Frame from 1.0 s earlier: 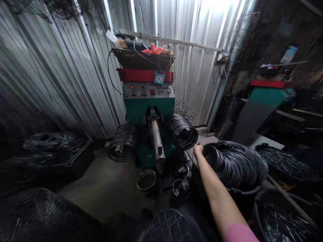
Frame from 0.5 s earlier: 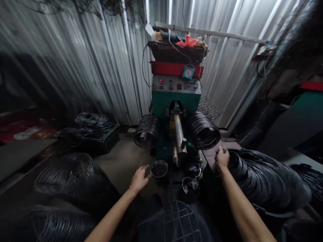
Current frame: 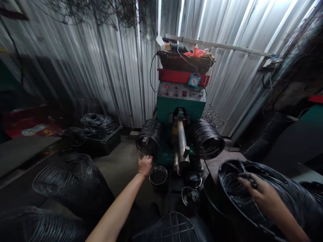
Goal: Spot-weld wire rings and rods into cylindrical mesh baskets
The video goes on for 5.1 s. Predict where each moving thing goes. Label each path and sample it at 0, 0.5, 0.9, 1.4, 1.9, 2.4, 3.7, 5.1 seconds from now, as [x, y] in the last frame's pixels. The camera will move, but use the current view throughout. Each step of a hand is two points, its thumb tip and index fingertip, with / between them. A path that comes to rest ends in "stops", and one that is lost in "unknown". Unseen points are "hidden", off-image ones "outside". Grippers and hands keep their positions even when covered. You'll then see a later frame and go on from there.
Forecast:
round wire mesh basket: [174, 229] [174, 229] [174, 229] outside outside outside outside outside
thin wire ring: hidden [237, 227] outside outside outside outside outside outside
thin wire ring: hidden [133, 151] [134, 191] outside outside outside outside hidden
bunch of short metal rods: [252, 181] [251, 212] [229, 224] outside outside outside outside outside
left hand: [150, 161]/[153, 159] [134, 146]/[132, 140] [145, 234]/[147, 229] [152, 236]/[155, 237] outside/[151, 235] outside outside/[154, 233] outside/[141, 227]
right hand: [239, 179]/[239, 179] [248, 213]/[243, 207] [216, 219]/[211, 215] [199, 237]/[196, 237] [197, 240]/[193, 232] outside/[192, 234] outside/[196, 241] outside

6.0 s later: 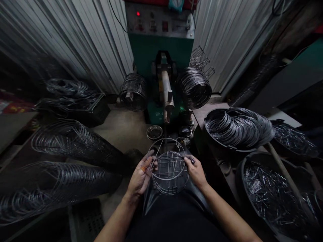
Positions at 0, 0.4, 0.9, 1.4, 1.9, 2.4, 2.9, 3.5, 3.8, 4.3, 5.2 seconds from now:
round wire mesh basket: [170, 173] [170, 172] [170, 172] [170, 172] [170, 171] [170, 171] [170, 171] [171, 171] [171, 171] [171, 171] [169, 163]
thin wire ring: [168, 159] [170, 171] [170, 171] [170, 172] [170, 171] [170, 171] [170, 171] [171, 171] [171, 171] hidden hidden
bunch of short metal rods: [192, 161] [188, 163] [189, 163] [192, 165] [191, 168] [191, 164] [192, 166] [194, 162] [193, 163] [196, 156] [202, 157]
left hand: [153, 158]/[153, 152] [158, 165]/[157, 159] [158, 165]/[158, 159] [161, 175]/[157, 160] [165, 186]/[156, 159] [157, 167]/[157, 171] [157, 165]/[157, 170] [155, 158]/[153, 162] [162, 151]/[160, 147] [167, 152]/[168, 149] [163, 161]/[166, 144]
right hand: [184, 158]/[181, 159] [185, 161]/[181, 157] [186, 161]/[182, 157] [184, 165]/[182, 158] [184, 168]/[183, 160] [185, 161]/[188, 167] [186, 163]/[188, 168] [187, 160]/[190, 165] [186, 162]/[189, 163] [194, 153]/[193, 152] [203, 152]/[203, 151]

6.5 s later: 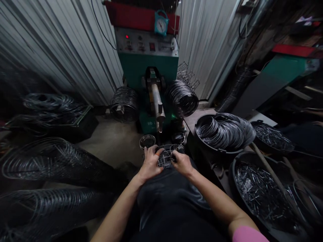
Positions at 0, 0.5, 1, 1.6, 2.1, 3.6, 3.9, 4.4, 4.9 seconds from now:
round wire mesh basket: [166, 157] [167, 158] [164, 155] [161, 147] [160, 144] [156, 136] [154, 138] [161, 150] [162, 147]
bunch of short metal rods: [174, 158] [175, 159] [173, 158] hidden hidden [187, 155] [190, 155] [194, 158] [189, 160]
left hand: [161, 166]/[163, 150] [159, 165]/[162, 149] [157, 163]/[160, 147] [156, 153]/[156, 139] [157, 146]/[155, 134] [153, 142]/[143, 133] [149, 145]/[139, 135] [159, 157]/[148, 140] [161, 154]/[154, 142]
right hand: [173, 161]/[170, 159] [171, 161]/[166, 160] [168, 161]/[165, 159] [165, 151]/[162, 151] [165, 144]/[161, 143] [186, 149]/[188, 149] [190, 149]/[191, 147] [193, 152]/[192, 151] [186, 161]/[183, 159]

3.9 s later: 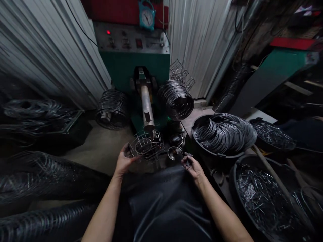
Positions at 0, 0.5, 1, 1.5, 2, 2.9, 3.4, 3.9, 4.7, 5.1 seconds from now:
round wire mesh basket: [147, 146] [154, 160] [155, 157] [160, 161] [159, 166] [153, 154] [153, 151] [153, 144] [148, 143] [146, 145]
bunch of short metal rods: [187, 163] [191, 166] [186, 170] [169, 160] [170, 166] hidden hidden [178, 160] [187, 166] [181, 170]
left hand: [140, 155]/[130, 143] [151, 169]/[139, 149] [153, 165]/[145, 152] [158, 170]/[156, 154] [158, 170]/[153, 155] [150, 158]/[145, 146] [150, 152]/[145, 140] [150, 148]/[143, 137] [147, 150]/[135, 134] [141, 152]/[131, 143]
right hand: [186, 156]/[187, 154] [190, 159]/[189, 158] [182, 171]/[179, 168] [166, 164]/[165, 162] [166, 171]/[160, 168] [157, 157]/[153, 156] [156, 150]/[152, 149] [176, 153]/[176, 153] [186, 158]/[186, 157] [179, 171]/[177, 171]

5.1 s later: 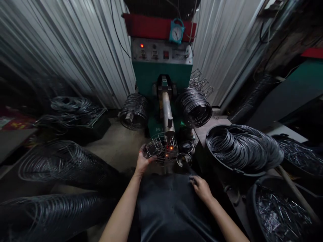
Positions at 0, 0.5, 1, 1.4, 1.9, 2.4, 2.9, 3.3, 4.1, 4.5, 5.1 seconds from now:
round wire mesh basket: [160, 149] [168, 165] [169, 162] [168, 158] [168, 157] [168, 154] [168, 151] [166, 149] [169, 159] [171, 164] [173, 168]
bunch of short metal rods: [193, 181] [177, 164] [176, 168] hidden hidden hidden [184, 157] [192, 175] [194, 183] hidden hidden
left hand: [156, 155]/[146, 145] [166, 174]/[164, 155] [166, 168]/[164, 154] [164, 161]/[162, 148] [164, 157]/[165, 148] [165, 152]/[164, 144] [164, 149]/[163, 141] [165, 145]/[162, 137] unknown
right hand: [191, 181]/[188, 180] [175, 169]/[173, 163] [173, 170]/[168, 165] [172, 163]/[167, 161] [171, 158]/[167, 156] [170, 153]/[167, 151] [178, 156]/[178, 152] [193, 172]/[192, 172] [190, 181]/[188, 180] [179, 171]/[178, 168] [175, 179]/[171, 173]

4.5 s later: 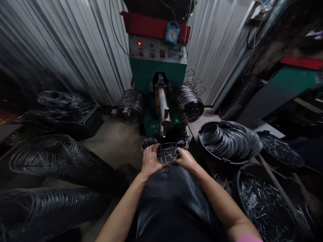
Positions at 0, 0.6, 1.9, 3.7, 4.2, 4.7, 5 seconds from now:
round wire mesh basket: [167, 154] [169, 157] [163, 148] [160, 140] [165, 153] [167, 158] [169, 157]
bunch of short metal rods: hidden hidden hidden [190, 172] [174, 154] [175, 161] [174, 162]
left hand: [165, 162]/[160, 144] [165, 164]/[162, 145] [161, 149]/[157, 135] [157, 147]/[147, 135] [161, 162]/[158, 143] [164, 164]/[162, 144] [165, 164]/[163, 145]
right hand: [174, 160]/[173, 157] [171, 166]/[166, 161] [168, 149]/[163, 147] [187, 170]/[187, 169] [173, 161]/[170, 155] [172, 161]/[167, 158] [172, 162]/[167, 159]

